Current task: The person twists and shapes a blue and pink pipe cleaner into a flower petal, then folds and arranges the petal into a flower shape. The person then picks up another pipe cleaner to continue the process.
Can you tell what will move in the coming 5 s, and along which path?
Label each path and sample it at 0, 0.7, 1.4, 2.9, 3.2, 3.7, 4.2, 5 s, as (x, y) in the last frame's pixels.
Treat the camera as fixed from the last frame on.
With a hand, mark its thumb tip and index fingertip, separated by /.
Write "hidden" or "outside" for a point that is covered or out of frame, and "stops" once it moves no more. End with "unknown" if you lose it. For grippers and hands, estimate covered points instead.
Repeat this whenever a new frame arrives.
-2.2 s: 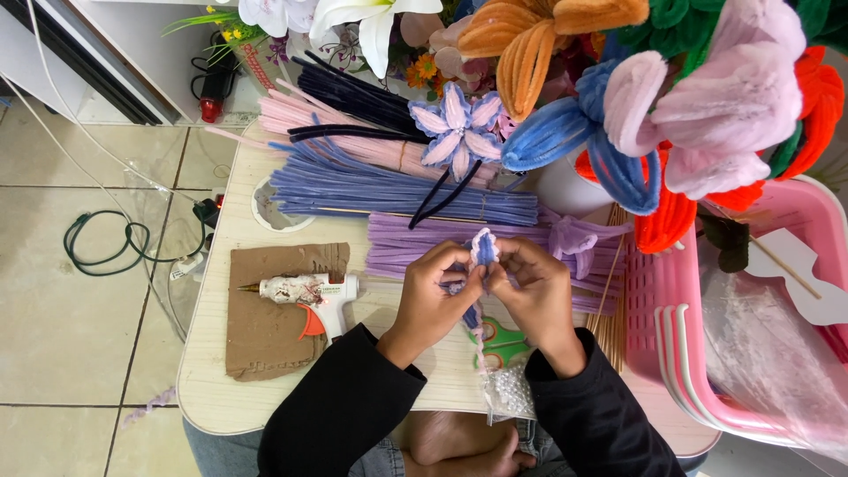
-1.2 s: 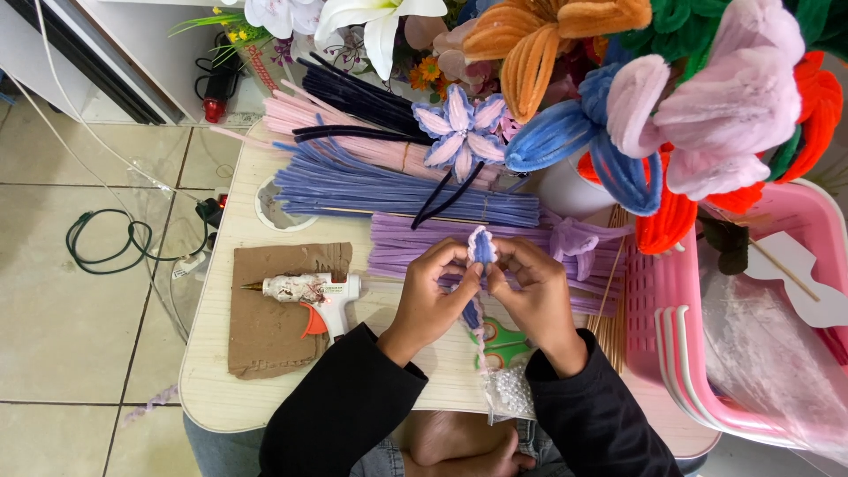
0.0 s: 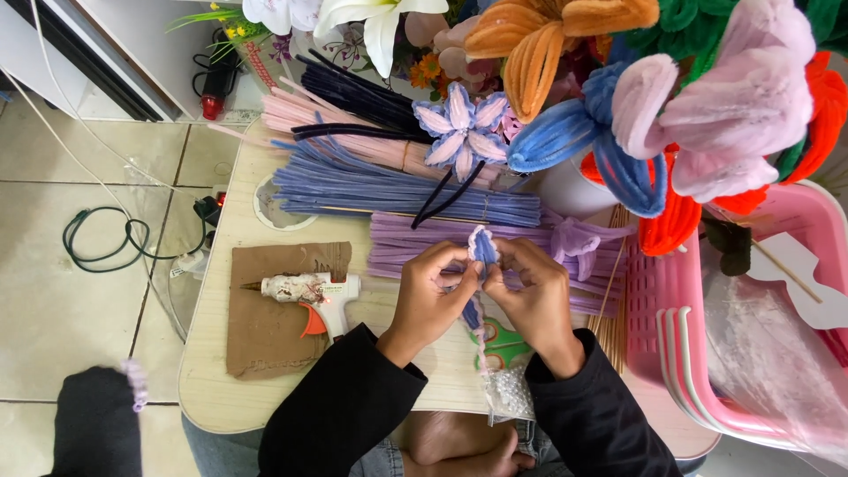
left hand: (478, 267)/(482, 263) (473, 259)/(480, 256) (473, 260)/(478, 256) (487, 267)/(482, 264) (489, 265)/(491, 266) (480, 262)/(482, 265) (486, 266)/(485, 266) (495, 282)/(490, 264)
right hand: (490, 270)/(485, 251) (480, 270)/(484, 245) (485, 266)/(485, 240) (495, 258)/(494, 234) (502, 258)/(493, 236) (492, 271)/(488, 233) (491, 263)/(489, 230) (506, 251)/(493, 230)

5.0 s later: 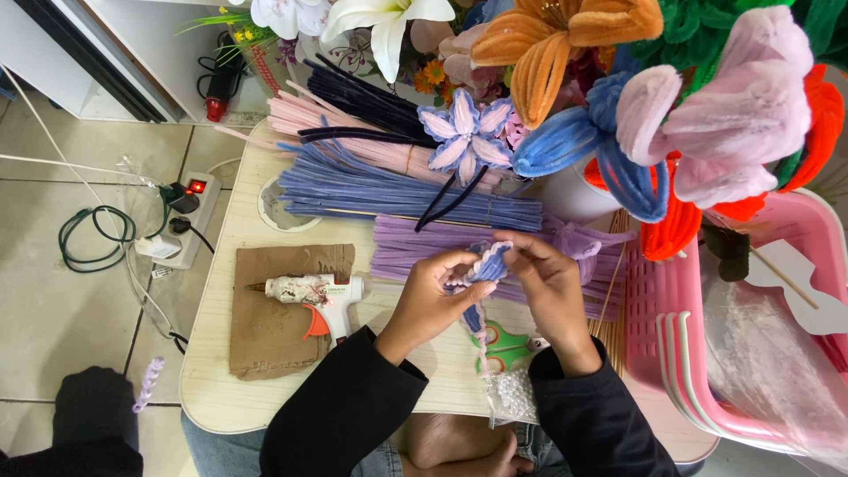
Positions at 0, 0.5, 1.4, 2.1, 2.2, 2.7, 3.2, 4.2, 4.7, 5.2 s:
blue pipe cleaner petal with pink edge: (490, 262) (497, 267) (502, 252) (493, 263) (491, 270) (511, 262) (500, 249) (481, 253) (476, 247) (485, 251)
left hand: (498, 285)/(493, 267) (496, 287)/(501, 281) (473, 261)/(479, 244) (452, 250)/(462, 241) (456, 254)/(466, 248) (473, 260)/(481, 245) (491, 278)/(488, 263) (477, 264)/(478, 258) (482, 267)/(479, 256) (475, 263)/(474, 252)
right hand: (509, 255)/(496, 234) (517, 248)/(501, 239) (540, 240)/(522, 233) (526, 251)/(513, 249) (521, 253)/(510, 252) (545, 244)/(532, 236) (508, 264)/(500, 236) (486, 275)/(484, 255) (489, 265)/(484, 248) (478, 275)/(486, 253)

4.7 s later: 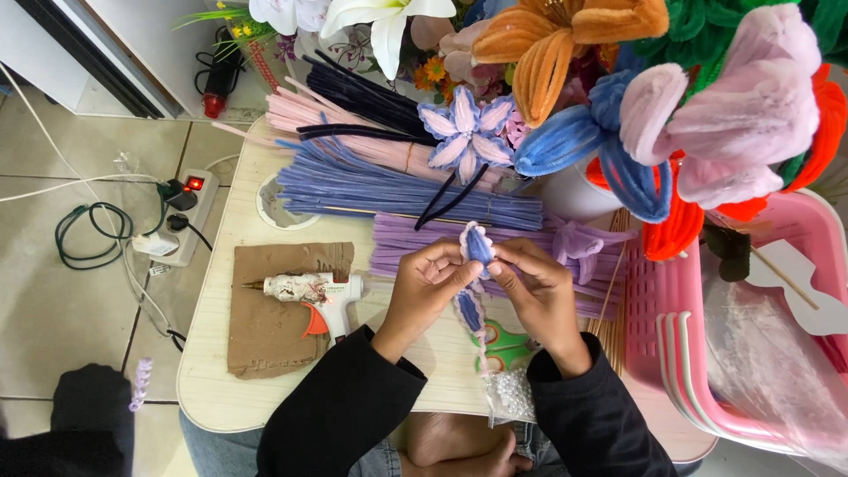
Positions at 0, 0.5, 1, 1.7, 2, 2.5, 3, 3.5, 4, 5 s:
blue pipe cleaner petal with pink edge: (477, 246) (486, 250) (482, 249) (484, 248) (480, 249) (461, 252) (455, 253) (448, 250) (446, 248) (466, 253)
left hand: (482, 266)/(480, 255) (476, 262)/(474, 251) (471, 260)/(474, 255) (474, 261)/(473, 257) (475, 262)/(468, 251) (471, 250)/(465, 235) (465, 249)/(455, 239) (458, 242)/(446, 234) (456, 241)/(445, 235) (443, 238)/(449, 235)
right hand: (489, 265)/(485, 248) (478, 274)/(486, 253) (478, 269)/(483, 258) (481, 266)/(484, 255) (475, 276)/(478, 257) (478, 276)/(472, 267) (474, 273)/(469, 265) (463, 271)/(466, 258) (469, 268)/(466, 258) (494, 260)/(487, 257)

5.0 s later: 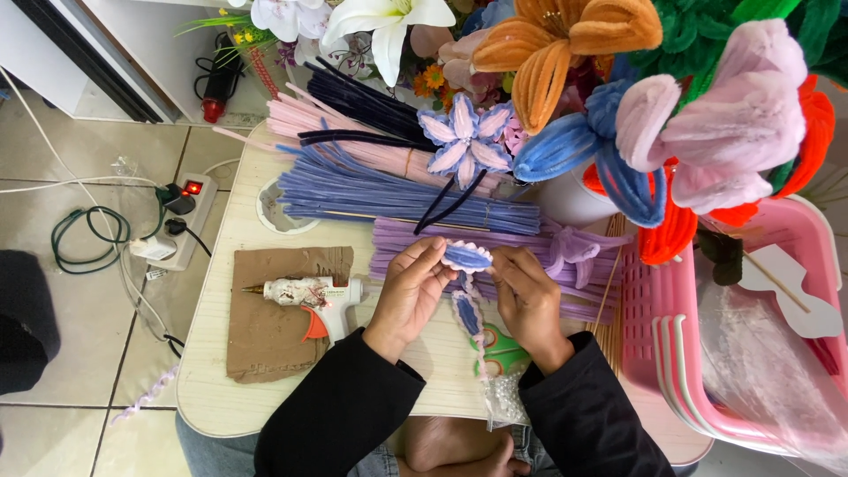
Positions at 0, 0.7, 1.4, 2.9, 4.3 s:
blue pipe cleaner petal with pink edge: (465, 257) (467, 245) (482, 256) (508, 279) (459, 238)
left hand: (442, 242)/(448, 239) (476, 261)/(472, 252) (490, 274)/(487, 271) (502, 295)/(502, 286) (470, 261)/(457, 249)
right hand: (493, 264)/(486, 261) (474, 280)/(480, 267) (494, 271)/(494, 268) (525, 255)/(515, 258) (474, 280)/(481, 259)

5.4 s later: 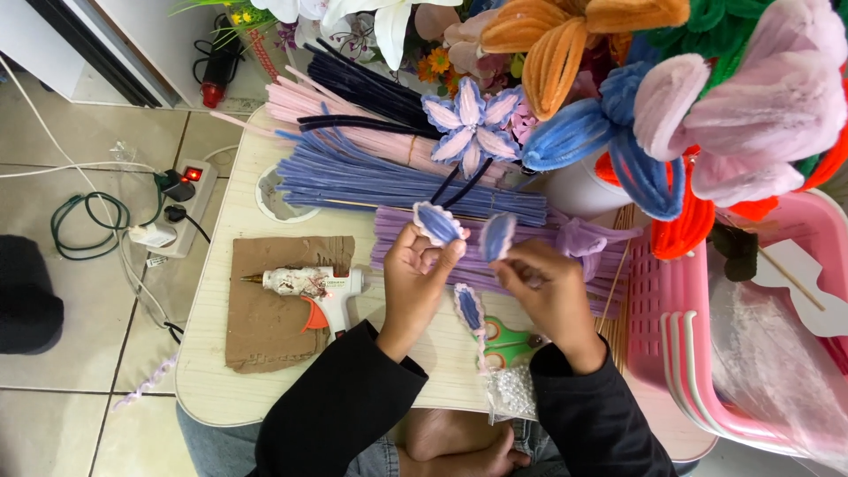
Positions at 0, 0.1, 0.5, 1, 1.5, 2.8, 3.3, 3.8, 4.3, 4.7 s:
blue pipe cleaner petal with pink edge: (439, 224) (449, 230) (459, 243) (464, 251) (451, 258) (452, 268) (446, 271) (454, 273) stops
blue pipe cleaner petal with pink edge: (497, 237) (506, 230) (511, 239) (514, 244) (504, 247) (492, 232) (490, 241) (493, 238) (486, 236) (493, 238)
blue pipe cleaner petal with pink edge: (469, 307) (469, 307) (469, 307) (469, 307) (469, 307) (491, 289) (483, 291) (496, 285) (507, 287) (505, 289)
left hand: (468, 244)/(449, 235) (478, 252)/(458, 239) (483, 263)/(472, 248) (479, 263)/(474, 255) (473, 262)/(470, 262) (468, 256)/(475, 246) (464, 253)/(471, 246) (464, 258)/(477, 245) (465, 264)/(478, 256) (464, 258)/(472, 254)

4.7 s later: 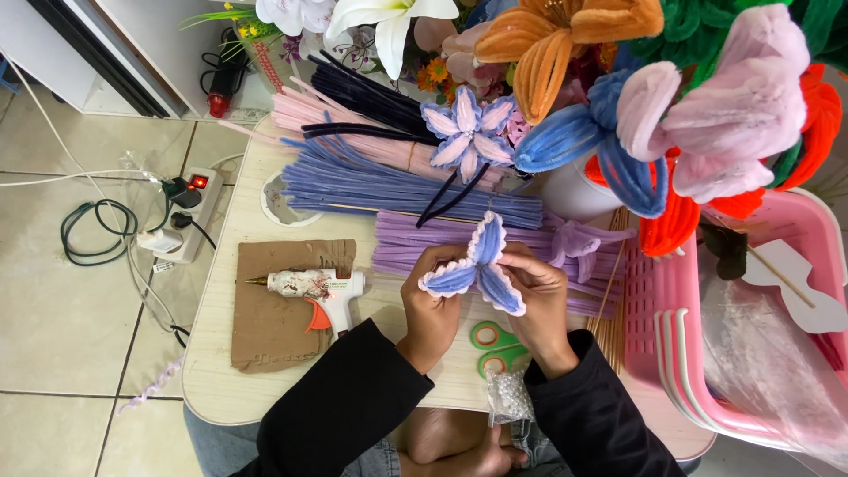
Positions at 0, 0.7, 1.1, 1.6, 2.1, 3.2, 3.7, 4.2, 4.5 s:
blue pipe cleaner petal with pink edge: (449, 280) (450, 274) (456, 279) (460, 280) (477, 285) (476, 296) (471, 294) (472, 295) (469, 288)
blue pipe cleaner petal with pink edge: (488, 238) (491, 236) (493, 236) (490, 233) (472, 235) (466, 247) (469, 245) (470, 246) (466, 238)
blue pipe cleaner petal with pink edge: (501, 289) (503, 281) (507, 280) (511, 274) (514, 251) (515, 262) stops
left hand: (462, 259)/(468, 255) (463, 261)/(471, 259) (466, 264)/(474, 262) (467, 260)/(471, 258) (469, 264)/(474, 252) (472, 265)/(481, 265) (483, 271)/(483, 260) stops

